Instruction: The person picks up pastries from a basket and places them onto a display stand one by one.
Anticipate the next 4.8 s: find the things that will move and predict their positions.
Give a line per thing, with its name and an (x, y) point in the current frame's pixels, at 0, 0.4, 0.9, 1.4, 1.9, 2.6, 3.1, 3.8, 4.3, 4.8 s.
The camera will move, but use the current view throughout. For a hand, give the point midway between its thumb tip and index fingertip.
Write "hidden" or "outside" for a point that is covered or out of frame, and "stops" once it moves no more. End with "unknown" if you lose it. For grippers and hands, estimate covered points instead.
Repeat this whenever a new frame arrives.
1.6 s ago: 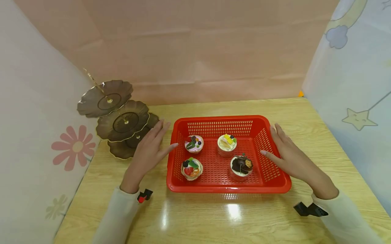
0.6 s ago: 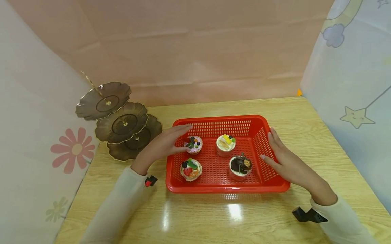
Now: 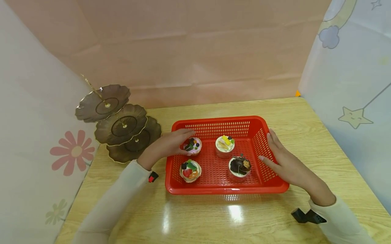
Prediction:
pink-frosted cupcake with strawberry and green leaf: (192, 146) (192, 146) (193, 147) (193, 146) (195, 145) (197, 139) (197, 137) (195, 135) stops
left hand: (195, 145) (195, 146) (193, 147) (193, 150) (196, 148) (199, 142) (199, 139) (196, 137) stops

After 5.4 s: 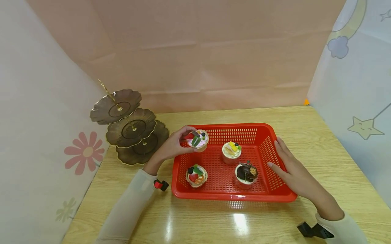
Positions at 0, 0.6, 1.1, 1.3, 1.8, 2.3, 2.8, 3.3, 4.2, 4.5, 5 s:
pink-frosted cupcake with strawberry and green leaf: (197, 140) (192, 140) (184, 139) (178, 137) (163, 132) (147, 129) (125, 125) (107, 117) (94, 107) (96, 106) (99, 105)
left hand: (199, 142) (194, 142) (185, 139) (179, 138) (164, 133) (146, 130) (124, 127) (105, 120) (95, 109) (97, 107) (98, 106)

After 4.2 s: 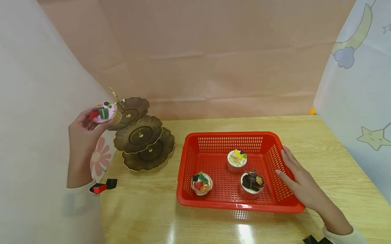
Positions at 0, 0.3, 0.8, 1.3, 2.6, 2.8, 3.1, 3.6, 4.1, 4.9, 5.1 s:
left hand: (105, 115) (107, 113) (108, 111) (109, 110) (95, 111) (91, 114) (88, 120) (90, 126) (129, 138) (171, 156) (180, 159)

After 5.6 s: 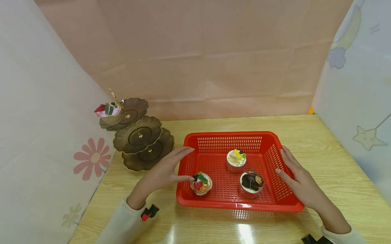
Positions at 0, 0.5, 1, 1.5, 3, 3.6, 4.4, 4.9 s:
cream-frosted cupcake with strawberry, blackberry and leaf: (201, 183) (201, 183) (201, 183) (202, 183) (210, 178) (212, 178) (211, 178) (211, 175)
left hand: (196, 166) (203, 178) (203, 182) (202, 186) (210, 183) (211, 182) (210, 183) (212, 178)

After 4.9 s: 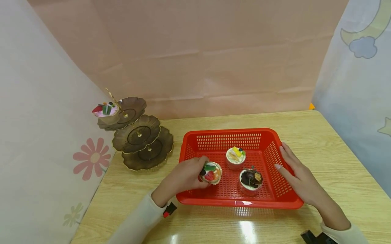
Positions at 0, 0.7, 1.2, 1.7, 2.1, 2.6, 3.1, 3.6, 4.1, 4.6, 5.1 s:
cream-frosted cupcake with strawberry, blackberry and leaf: (211, 173) (182, 153) (160, 142) (143, 127) (130, 116) (125, 112) stops
left hand: (211, 176) (183, 156) (160, 147) (141, 132) (128, 121) (123, 117) (123, 116) (123, 116) (123, 115) (123, 115) (121, 111)

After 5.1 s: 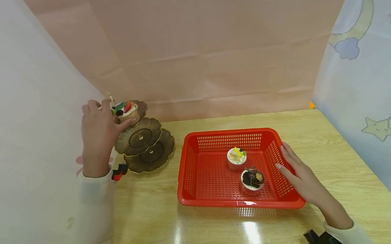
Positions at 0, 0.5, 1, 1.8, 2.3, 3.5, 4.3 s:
left hand: (122, 113) (131, 124) (158, 138) (204, 156) (222, 168) (244, 174) (250, 177)

